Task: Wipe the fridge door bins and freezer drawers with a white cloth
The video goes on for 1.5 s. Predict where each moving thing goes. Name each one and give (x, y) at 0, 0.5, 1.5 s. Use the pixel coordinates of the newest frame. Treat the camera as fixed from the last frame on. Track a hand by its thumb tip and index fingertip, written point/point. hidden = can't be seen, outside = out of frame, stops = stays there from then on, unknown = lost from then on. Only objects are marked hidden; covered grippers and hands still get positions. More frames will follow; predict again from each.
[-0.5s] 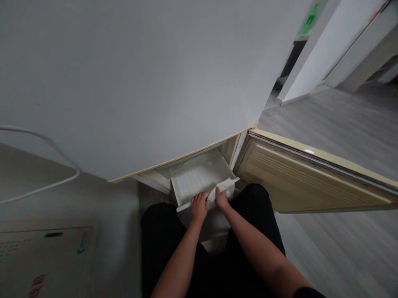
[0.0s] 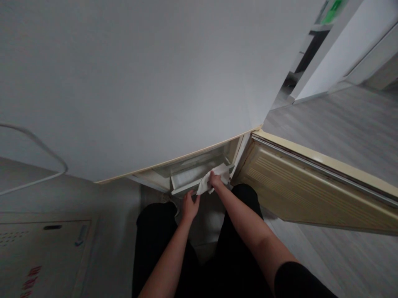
white cloth: (214, 182) (206, 172) hidden
left hand: (199, 196)/(196, 190) (193, 182)/(189, 181) unknown

